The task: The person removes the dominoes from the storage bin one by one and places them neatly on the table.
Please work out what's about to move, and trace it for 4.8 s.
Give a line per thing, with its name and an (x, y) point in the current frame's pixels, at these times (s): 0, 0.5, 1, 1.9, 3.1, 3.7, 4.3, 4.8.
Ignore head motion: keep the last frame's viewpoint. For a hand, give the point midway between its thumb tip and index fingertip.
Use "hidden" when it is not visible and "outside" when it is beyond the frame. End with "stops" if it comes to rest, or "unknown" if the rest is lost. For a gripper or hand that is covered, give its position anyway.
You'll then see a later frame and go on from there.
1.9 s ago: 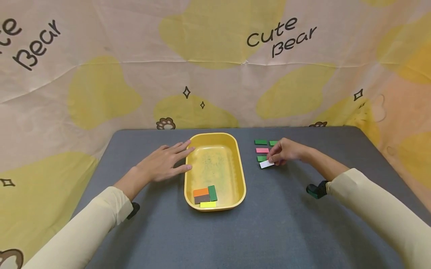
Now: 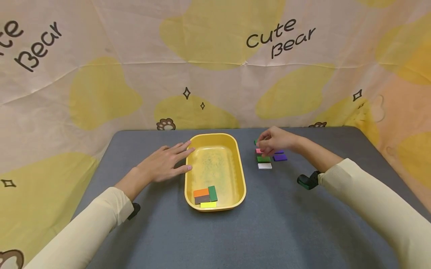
green domino: (212, 194) (212, 194) (212, 194) (212, 194) (210, 195) (211, 199) (211, 199) (217, 184)
right hand: (254, 146) (229, 149) (213, 168) (203, 182) (203, 189) (204, 191) (206, 192) (212, 177)

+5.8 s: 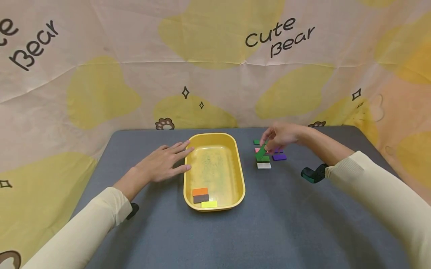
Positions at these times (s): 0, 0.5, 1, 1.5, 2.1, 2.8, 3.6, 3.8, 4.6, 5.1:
green domino: (262, 152) (277, 159) (282, 164) stops
right hand: (261, 149) (278, 155) (285, 161) (285, 162) (278, 155) (239, 153) (213, 176) (209, 183) (199, 195) (198, 201)

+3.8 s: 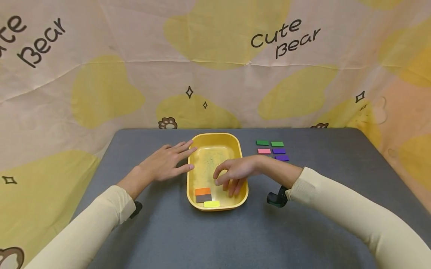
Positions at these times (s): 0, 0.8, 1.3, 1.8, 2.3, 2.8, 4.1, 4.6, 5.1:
yellow domino: (211, 204) (211, 204) (211, 204) (210, 205) (210, 203) (209, 201) (250, 165) (265, 170) (269, 175)
right hand: (212, 183) (203, 194) (201, 200) (203, 206) (206, 207) (206, 199) (248, 162) (263, 167) (266, 172)

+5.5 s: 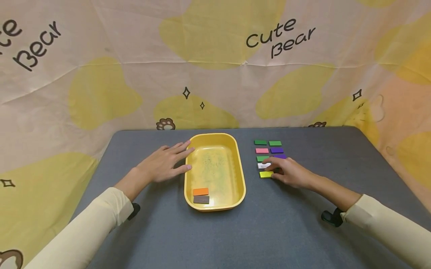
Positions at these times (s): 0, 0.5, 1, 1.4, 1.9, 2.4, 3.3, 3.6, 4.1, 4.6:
orange domino: (201, 192) (201, 192) (201, 192) (201, 192) (201, 192) (201, 192) (198, 187) (195, 187) (191, 186) (193, 191)
right hand: (264, 171) (264, 172) (251, 149) (226, 149) (215, 160) (206, 176) (195, 186) (193, 184) (189, 187) (188, 186)

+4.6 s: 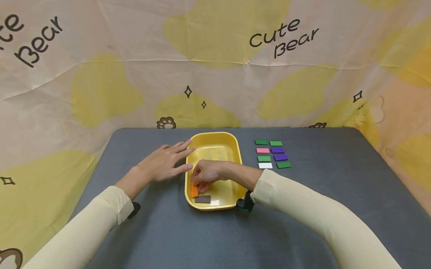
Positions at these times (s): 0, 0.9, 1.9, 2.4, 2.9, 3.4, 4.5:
orange domino: (195, 190) (195, 191) (223, 167) (249, 157) (272, 164) (286, 171) (289, 173)
right hand: (190, 185) (189, 187) (218, 162) (247, 155) (272, 161) (285, 168) (283, 163)

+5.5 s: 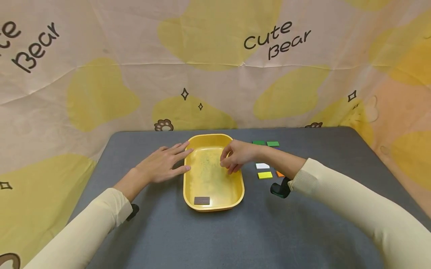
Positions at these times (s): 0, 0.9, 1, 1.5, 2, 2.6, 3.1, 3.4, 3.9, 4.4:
brown domino: (202, 200) (202, 200) (202, 200) (198, 197) (195, 195) (193, 193) (203, 181) (216, 171) (234, 163) (249, 161)
right hand: (219, 166) (199, 190) (197, 191) (194, 196) (190, 197) (188, 192) (198, 179) (209, 168) (231, 158) (249, 157)

